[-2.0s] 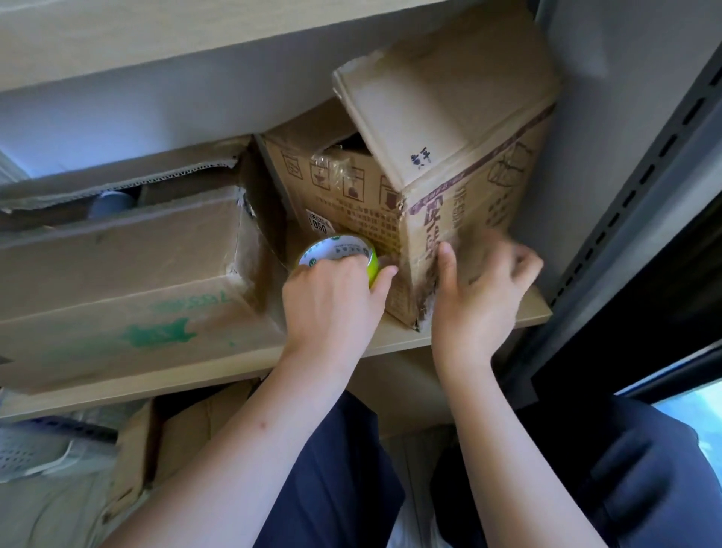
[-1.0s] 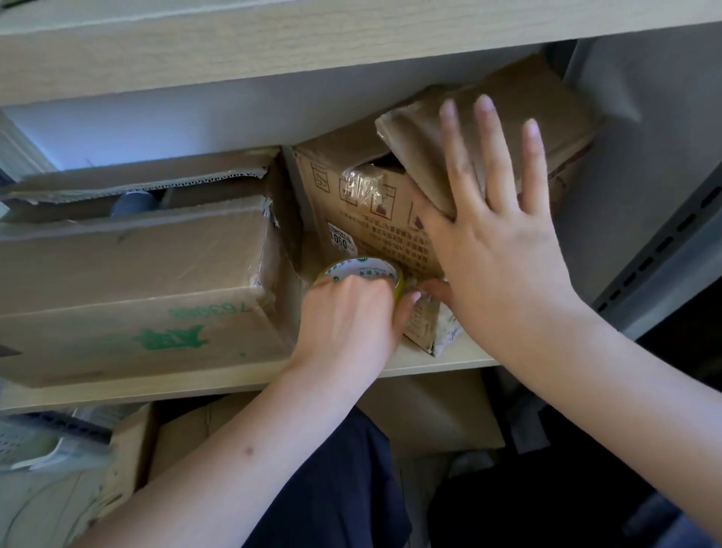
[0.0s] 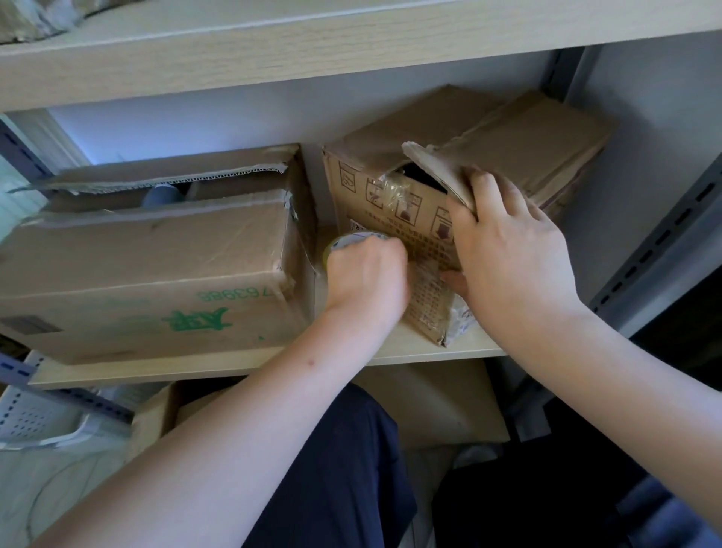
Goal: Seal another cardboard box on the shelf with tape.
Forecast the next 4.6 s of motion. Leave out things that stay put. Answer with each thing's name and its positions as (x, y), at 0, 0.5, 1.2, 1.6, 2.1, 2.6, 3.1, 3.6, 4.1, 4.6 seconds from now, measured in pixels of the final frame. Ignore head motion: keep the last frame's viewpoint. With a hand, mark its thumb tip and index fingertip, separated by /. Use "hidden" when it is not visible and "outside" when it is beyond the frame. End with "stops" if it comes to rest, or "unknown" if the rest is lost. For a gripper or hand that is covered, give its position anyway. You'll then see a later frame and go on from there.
yellow-green roll of packing tape: (359, 252) (365, 254) (368, 259) (366, 267) (371, 277) (368, 262) (340, 251) (333, 240) (335, 240) (329, 244)
yellow-handled scissors: hidden outside outside outside (585, 55) (425, 311) (429, 265) (389, 341) (380, 309) (379, 303)
left hand: (398, 255)/(389, 266) (424, 253)/(397, 260) (415, 268)/(397, 276) (406, 286)/(392, 274) (398, 296)/(387, 296) (396, 279)/(386, 250) (380, 263)/(360, 238) (371, 252)/(369, 248) stops
right hand: (470, 280)/(474, 204) (455, 260)/(444, 179) (491, 124)/(469, 89) outside (605, 143)/(657, 128) (417, 330)/(418, 321) (419, 281)/(415, 262) (376, 357)/(387, 366) (370, 320)/(362, 311) (369, 313)/(369, 336)

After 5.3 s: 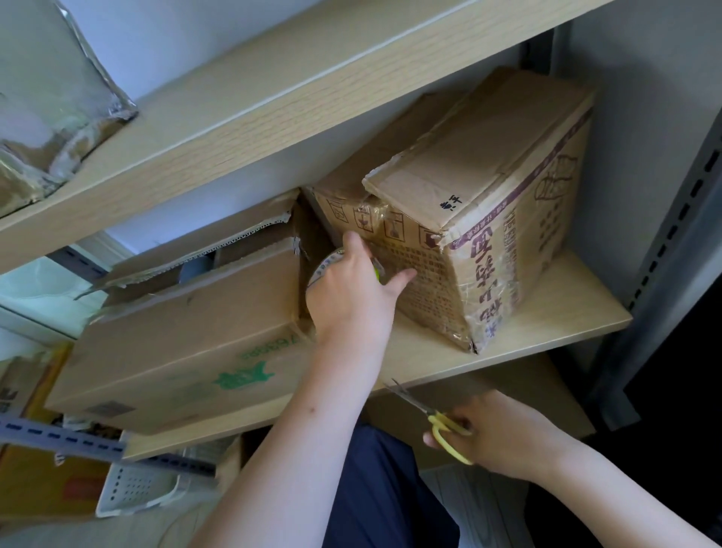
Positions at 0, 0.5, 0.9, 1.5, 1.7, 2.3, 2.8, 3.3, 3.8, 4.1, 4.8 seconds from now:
yellow-green roll of packing tape: (342, 271) (345, 267) (359, 268) (360, 329) (377, 371) (408, 399) (379, 337) (374, 303) (391, 304) (392, 312) (406, 313)
yellow-handled scissors: (434, 419) (449, 401) (508, 326) outside outside stops
left hand: (412, 263)/(360, 247) (395, 254)/(361, 246) (384, 250)/(383, 242) (354, 264)/(374, 226) (395, 350)/(402, 289) (451, 412)/(404, 316) (415, 343)/(400, 344) (418, 306)/(401, 317) (439, 304)/(415, 333) (435, 305)/(417, 304) (443, 309)/(437, 321)
right hand: (417, 434)/(451, 442) (434, 429)/(458, 426) (507, 373)/(535, 340) outside (372, 286)/(372, 200) (468, 387)/(473, 404) (531, 321)/(530, 323) (512, 284)/(510, 291) (438, 319)/(495, 307) (448, 302)/(496, 310) (451, 293)/(496, 295)

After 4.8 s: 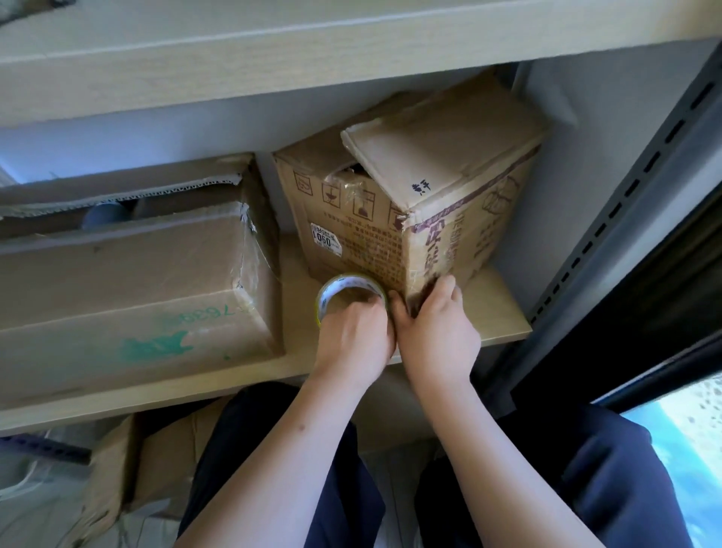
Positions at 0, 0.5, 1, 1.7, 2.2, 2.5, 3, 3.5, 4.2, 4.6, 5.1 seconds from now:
yellow-green roll of packing tape: (351, 301) (349, 302) (347, 300) (342, 300) (338, 301) (326, 297) (322, 292) (321, 285) hidden hidden (285, 327)
yellow-handled scissors: outside outside outside (493, 308) (430, 294) (433, 292) (368, 388) (374, 349) (361, 349) (359, 350) (376, 424)
left hand: (387, 301)/(378, 312) (387, 305)/(378, 322) (392, 301)/(370, 308) (374, 314)/(360, 290) (374, 316)/(359, 262) (363, 304)/(362, 263) (358, 304)/(358, 292) (349, 288)/(351, 292) (345, 293)/(343, 294) (345, 294)/(342, 296) (366, 285)/(327, 280)
right hand: (397, 286)/(436, 294) outside/(488, 27) outside (475, 385)/(489, 360) (382, 299)/(443, 290) (401, 291)/(445, 286) (341, 382)/(377, 415) (355, 334)/(356, 377) (341, 344)/(361, 386) (340, 343)/(352, 388) (350, 428)/(381, 449)

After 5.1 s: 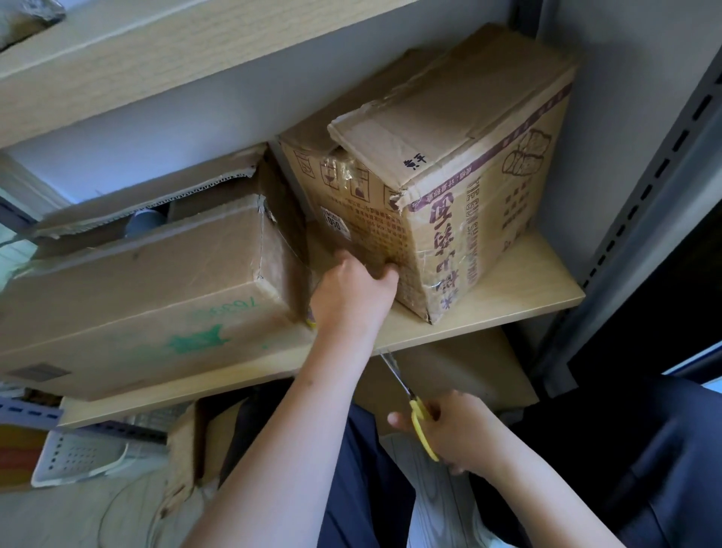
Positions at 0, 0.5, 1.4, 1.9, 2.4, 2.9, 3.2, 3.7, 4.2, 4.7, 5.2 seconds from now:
yellow-green roll of packing tape: (316, 314) (312, 315) (290, 318) (170, 239) (252, 237) (269, 201) (271, 182) (243, 178) stops
yellow-handled scissors: (414, 404) (430, 392) outside outside outside stops
cardboard box with purple print: (429, 172) (429, 172) (429, 172) (429, 172) (429, 172) (429, 172) (429, 172) (428, 182) (444, 180) (430, 190) (428, 200)
left hand: (388, 264)/(350, 263) (376, 244)/(371, 279) (248, 259)/(285, 211) (39, 121)/outside (170, 140)/(139, 76) (176, 83)/(214, 132) (176, 67)/(211, 112) (398, 337)/(390, 281) (334, 259)/(307, 228) (365, 266)/(366, 274) (361, 281)/(372, 293)
right hand: (384, 409)/(420, 429) (419, 406)/(446, 399) unknown

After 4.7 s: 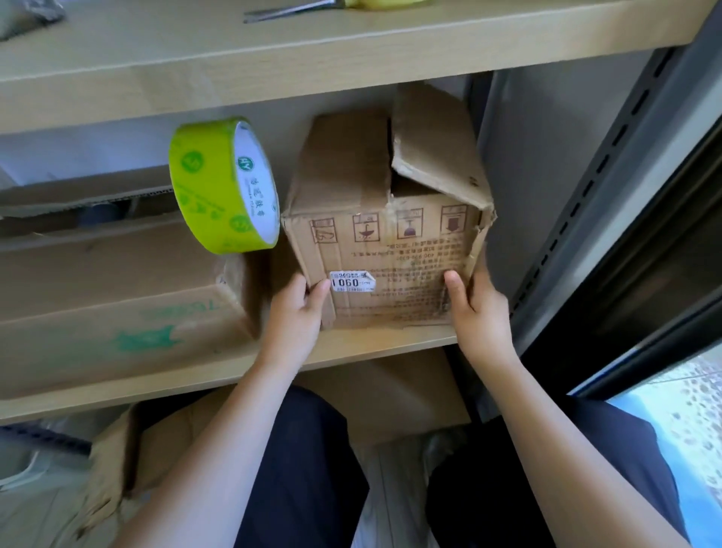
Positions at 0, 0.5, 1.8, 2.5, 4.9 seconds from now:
cardboard box with purple print: (389, 220) (388, 230) (387, 230) (400, 238) (368, 241)
left hand: (325, 280)/(324, 288) (319, 294)/(328, 306) (340, 339)/(329, 344) (305, 283)/(294, 247) (257, 226)/(252, 214)
right hand: (453, 269)/(463, 247) (464, 250)/(453, 248) (453, 302)/(455, 310) (404, 314)/(477, 255) (417, 128)/(441, 126)

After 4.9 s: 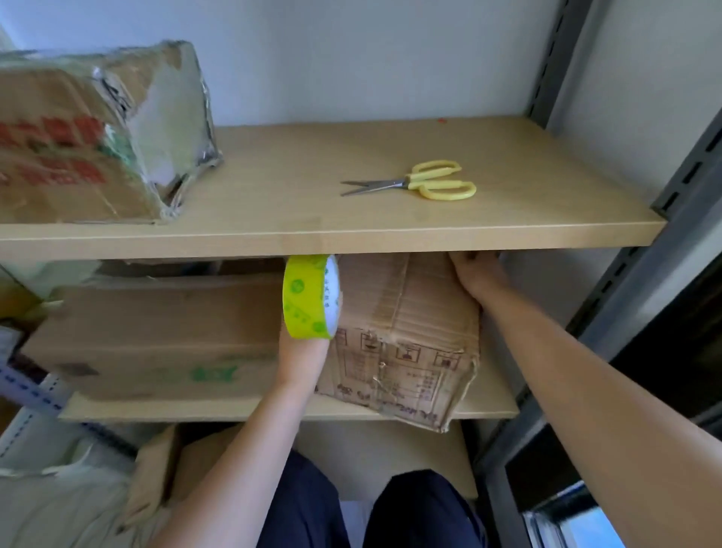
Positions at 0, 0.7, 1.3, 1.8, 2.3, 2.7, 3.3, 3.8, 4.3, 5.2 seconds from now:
yellow-green roll of packing tape: (311, 296) (311, 296) (311, 296) (311, 296) (311, 296) (320, 303) (393, 346) (477, 514) (460, 518) (423, 419)
cardboard box with purple print: (400, 333) (358, 382) (381, 412) (404, 525) outside outside outside (404, 529) (407, 519) (410, 517)
left hand: (315, 301)/(313, 293) (294, 321)/(273, 283) (302, 339)/(321, 347) (342, 493)/(338, 443) (280, 427)/(267, 391) (302, 260)/(314, 270) (188, 457)/(213, 377) (411, 416)/(387, 350) (409, 401)/(402, 356) (419, 348)/(414, 367)
right hand: (450, 240)/(470, 234) (394, 301)/(415, 260) (447, 340)/(479, 333) (477, 454)/(476, 438) (470, 442)/(512, 397) (299, 247)/(310, 287) (401, 261)/(367, 270) (462, 443)/(438, 447) (444, 434)/(425, 447) (416, 375)/(407, 388)

